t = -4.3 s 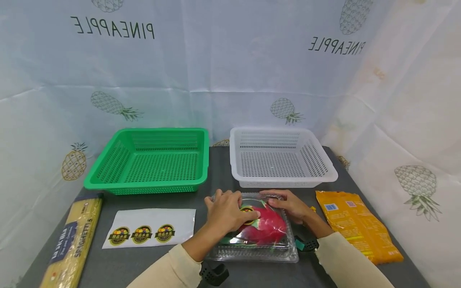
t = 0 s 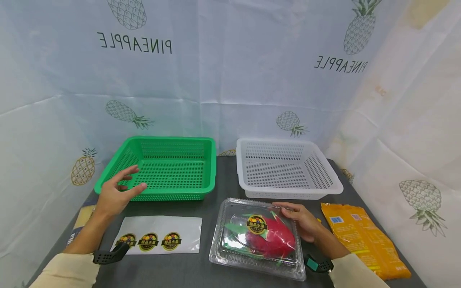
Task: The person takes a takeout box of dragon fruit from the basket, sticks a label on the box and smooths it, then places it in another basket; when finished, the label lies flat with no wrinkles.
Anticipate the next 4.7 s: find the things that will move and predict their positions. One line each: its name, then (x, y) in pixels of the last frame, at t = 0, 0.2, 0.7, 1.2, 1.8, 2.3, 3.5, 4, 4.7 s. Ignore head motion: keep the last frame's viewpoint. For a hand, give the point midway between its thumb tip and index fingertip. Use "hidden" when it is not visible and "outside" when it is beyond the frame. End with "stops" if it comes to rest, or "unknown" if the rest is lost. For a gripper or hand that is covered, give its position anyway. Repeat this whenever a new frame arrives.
clear plastic takeout box of dragon fruit: (258, 238) (258, 237) (258, 238) (258, 237) (258, 238) (258, 238) (235, 203) (219, 184) (195, 171)
left hand: (137, 176) (133, 175) (116, 168) (110, 172) (113, 177) stops
right hand: (278, 209) (278, 209) (278, 209) (278, 209) (279, 208) (280, 206) (258, 169) (241, 153) (218, 142)

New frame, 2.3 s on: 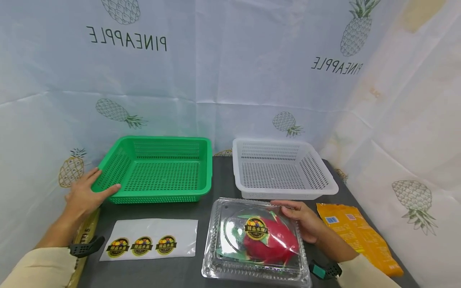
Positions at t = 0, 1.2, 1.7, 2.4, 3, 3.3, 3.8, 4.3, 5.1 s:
clear plastic takeout box of dragon fruit: (256, 241) (233, 206) (216, 186) (192, 172) (177, 161) (173, 160) (167, 166) (164, 168) (157, 170)
right hand: (278, 207) (257, 171) (239, 154) (215, 142) (202, 135) (196, 135) (187, 141) (180, 143) (173, 151)

